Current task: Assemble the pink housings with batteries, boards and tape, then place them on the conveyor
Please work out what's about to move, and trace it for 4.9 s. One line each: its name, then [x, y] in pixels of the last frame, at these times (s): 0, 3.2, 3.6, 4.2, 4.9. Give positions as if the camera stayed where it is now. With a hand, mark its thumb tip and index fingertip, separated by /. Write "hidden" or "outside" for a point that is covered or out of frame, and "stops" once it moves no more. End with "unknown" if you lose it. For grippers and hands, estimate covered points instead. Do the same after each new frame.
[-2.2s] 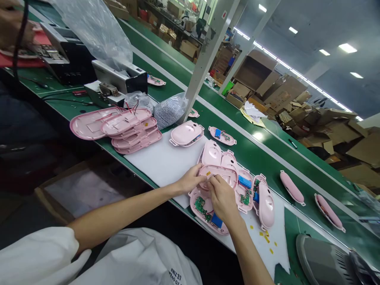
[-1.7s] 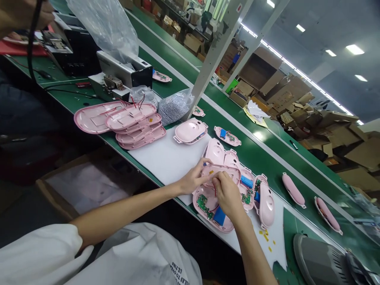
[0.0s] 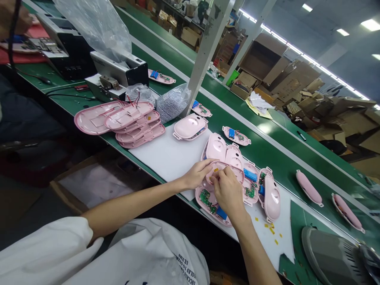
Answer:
pink lid with wires: [224, 173] [288, 162] stops
left hand: [215, 167]/[221, 161] [206, 203]/[218, 203] [212, 189]/[214, 195] [224, 186]/[227, 189] [227, 184]/[224, 174]

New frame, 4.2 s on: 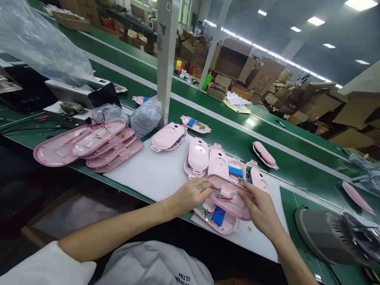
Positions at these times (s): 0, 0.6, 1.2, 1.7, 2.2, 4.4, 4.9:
pink lid with wires: [229, 197] [226, 196] [214, 183] [211, 180] [208, 177] hidden [213, 178]
left hand: [208, 192]/[211, 195] [211, 189]/[207, 180] [214, 182]/[211, 176] unknown
right hand: [240, 191]/[235, 188] [236, 187]/[233, 187] [214, 177]/[215, 177] [356, 225]/[338, 225] [367, 240]/[367, 244] outside/[362, 241] [343, 221]/[342, 223]

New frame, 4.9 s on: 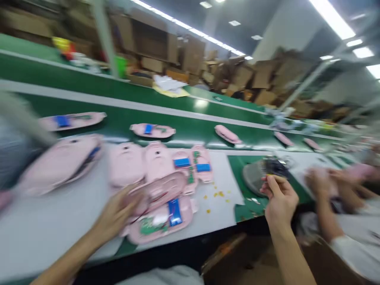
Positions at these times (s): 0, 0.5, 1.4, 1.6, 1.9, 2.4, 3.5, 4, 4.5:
pink lid with wires: [156, 194] [151, 201] [133, 209] [131, 211] [138, 207] [141, 248] [215, 133] stops
pink base with battery and board: [160, 221] [160, 221] [160, 221] [160, 221] [160, 221] [152, 253] [215, 138] stops
left hand: [142, 198]/[143, 190] [137, 204]/[143, 190] [124, 212]/[136, 197] [118, 219]/[136, 199] [128, 231]/[139, 203] [110, 274]/[141, 250] unknown
right hand: [263, 177]/[264, 177] [150, 216]/[149, 220] [132, 225]/[134, 230] [135, 226]/[137, 229] [139, 220]/[154, 225] [155, 268]/[150, 213] [346, 243]/[334, 241] unknown

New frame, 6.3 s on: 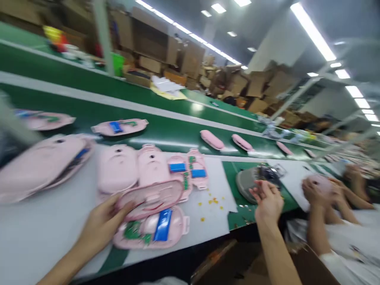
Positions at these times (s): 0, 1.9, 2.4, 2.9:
pink lid with wires: hidden hidden [137, 207] [130, 210]
right hand: [258, 181]/[258, 184] [259, 175]/[259, 176] [132, 230]/[126, 235] [126, 230]/[126, 234]

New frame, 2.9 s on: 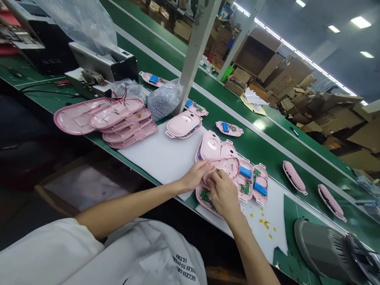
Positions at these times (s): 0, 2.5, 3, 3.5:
pink lid with wires: [221, 169] [284, 153] stops
right hand: [212, 179]/[209, 182] outside unknown

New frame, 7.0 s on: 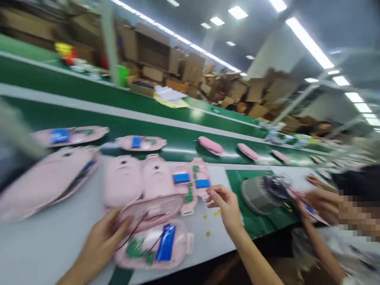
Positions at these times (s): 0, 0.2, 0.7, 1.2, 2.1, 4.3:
pink lid with wires: [151, 212] [148, 227] [133, 234] [136, 235] [141, 236] hidden
left hand: [136, 221]/[136, 215] [132, 228]/[136, 215] [129, 241]/[141, 233] [129, 239]/[137, 237] [131, 232]/[134, 217] unknown
right hand: [209, 194]/[208, 196] [163, 223]/[158, 225] [143, 237]/[134, 215] [138, 238]/[141, 237] [137, 224]/[140, 225] [262, 199]/[259, 198]

